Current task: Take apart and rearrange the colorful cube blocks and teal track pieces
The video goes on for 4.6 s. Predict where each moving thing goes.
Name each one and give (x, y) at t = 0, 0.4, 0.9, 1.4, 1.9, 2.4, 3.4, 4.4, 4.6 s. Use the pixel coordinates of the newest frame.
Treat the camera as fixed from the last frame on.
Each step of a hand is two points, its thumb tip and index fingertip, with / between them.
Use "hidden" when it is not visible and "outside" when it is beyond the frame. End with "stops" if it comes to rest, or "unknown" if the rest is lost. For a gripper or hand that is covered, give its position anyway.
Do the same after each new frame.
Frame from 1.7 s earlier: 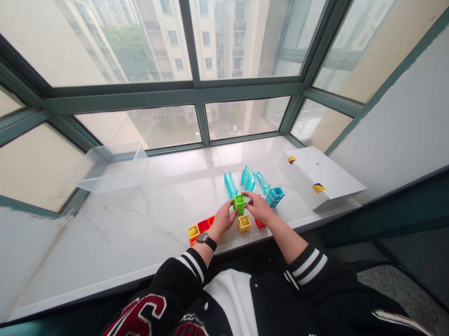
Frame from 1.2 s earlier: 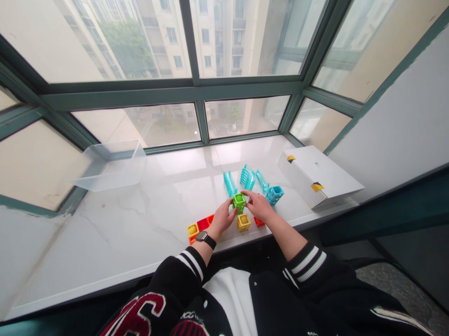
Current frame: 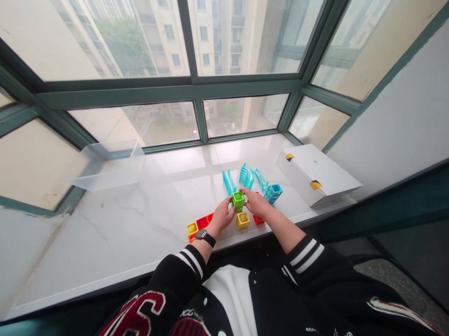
left hand: (237, 206)/(235, 197) (236, 207)/(235, 196) (235, 207)/(235, 197) (227, 203)/(225, 192) (178, 223)/(178, 215) (181, 229)/(181, 223) (182, 231)/(184, 225) (195, 238)/(190, 226) (198, 241)/(192, 226)
right hand: (244, 204)/(238, 190) (244, 203)/(238, 191) (244, 203)/(237, 190) (244, 203)/(238, 190) (244, 202)/(238, 190) (244, 202)/(239, 190) (245, 204)/(241, 187) (246, 221)/(240, 214) (239, 220)/(233, 216)

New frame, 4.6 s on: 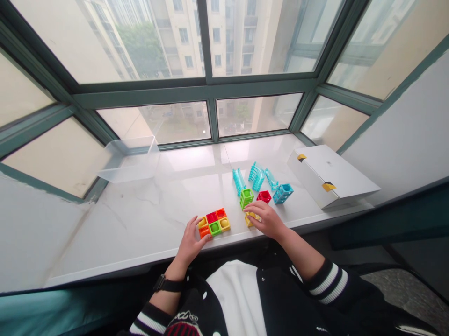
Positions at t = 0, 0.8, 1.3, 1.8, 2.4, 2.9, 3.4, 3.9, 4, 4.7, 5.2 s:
yellow cube block: (202, 222) (203, 223) (203, 223) (202, 221) (194, 220) (184, 223) (188, 218) (218, 217) (222, 219) (268, 208) (258, 212)
left hand: (208, 234)/(202, 219) (207, 237)/(203, 221) (207, 237)/(204, 220) (207, 236)/(206, 223) (206, 238)/(196, 220) (188, 227)/(181, 224) (183, 220)/(182, 217) (214, 223)/(212, 215) (221, 225)/(217, 216) (252, 225)/(248, 211) (250, 224)/(249, 215)
right hand: (249, 216)/(243, 212) (223, 241)/(215, 230) (220, 250)/(209, 228) (217, 250)/(207, 231) (217, 248)/(207, 230) (217, 248)/(207, 229) (213, 240)/(207, 219) (223, 226)/(222, 207) (228, 227)/(227, 208) (272, 215)/(271, 201) (264, 216)/(260, 203)

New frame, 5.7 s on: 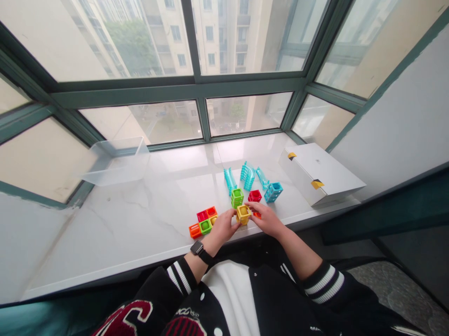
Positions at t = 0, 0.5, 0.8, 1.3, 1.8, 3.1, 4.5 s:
left hand: (241, 223)/(240, 214) (239, 223)/(240, 214) (241, 223)/(240, 210) (241, 222)/(240, 212) (238, 222)/(236, 209) (196, 233)/(194, 223) (194, 237)/(194, 226)
right hand: (250, 216)/(243, 204) (250, 216)/(243, 203) (250, 216)/(243, 203) (250, 216)/(243, 203) (248, 218)/(242, 202) (251, 196)/(243, 193) (209, 236)/(200, 227)

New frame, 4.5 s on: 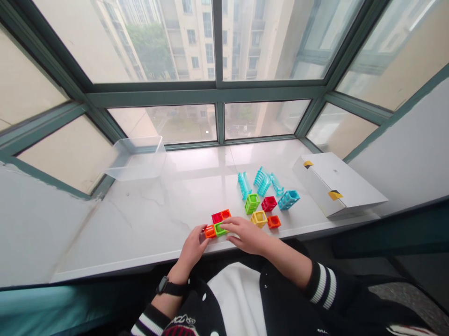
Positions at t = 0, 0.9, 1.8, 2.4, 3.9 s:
orange cube block: (210, 232) (203, 229) (273, 222) (293, 215) (276, 216)
left hand: (208, 237)/(208, 226) (203, 237)/(198, 226) (263, 230)/(262, 216) (227, 227)/(225, 213) (224, 229)/(225, 217)
right hand: (227, 238)/(218, 228) (220, 245)/(214, 221) (265, 232)/(273, 206) (284, 220)/(291, 205) (269, 222)/(273, 213)

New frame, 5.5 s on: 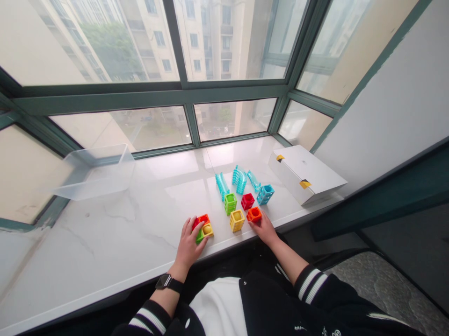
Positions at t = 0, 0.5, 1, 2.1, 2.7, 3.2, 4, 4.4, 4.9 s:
red cube block: (196, 223) (196, 223) (196, 223) (196, 223) (196, 223) (193, 227) (174, 234) (171, 231) (191, 226)
left hand: (204, 235)/(204, 223) (205, 235)/(204, 223) (205, 236)/(204, 223) (205, 235)/(201, 220) (204, 240)/(201, 225) (201, 241)/(195, 226) (184, 241)/(171, 231) (166, 230)/(167, 227) (185, 229)/(187, 222)

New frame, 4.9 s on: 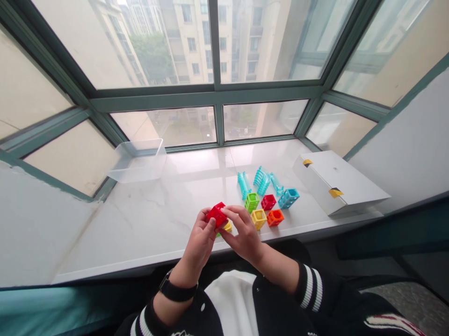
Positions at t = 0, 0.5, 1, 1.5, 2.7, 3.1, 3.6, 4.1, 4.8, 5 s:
red cube block: (217, 216) (259, 213) (283, 200) (272, 194) (269, 196) stops
left hand: (214, 217)/(214, 211) (253, 215)/(251, 217) (279, 214)/(276, 194) (264, 202)/(262, 191) (269, 202)/(263, 196) (267, 203)/(264, 197) (265, 200)/(264, 188) (249, 204)/(251, 194) (249, 205)/(250, 192) (240, 205)/(239, 190)
right hand: (222, 227)/(221, 211) (264, 224)/(266, 204) (294, 205)/(288, 192) (280, 195)/(273, 188) (275, 196)/(270, 194) (276, 196)/(271, 195) (275, 197)/(269, 193) stops

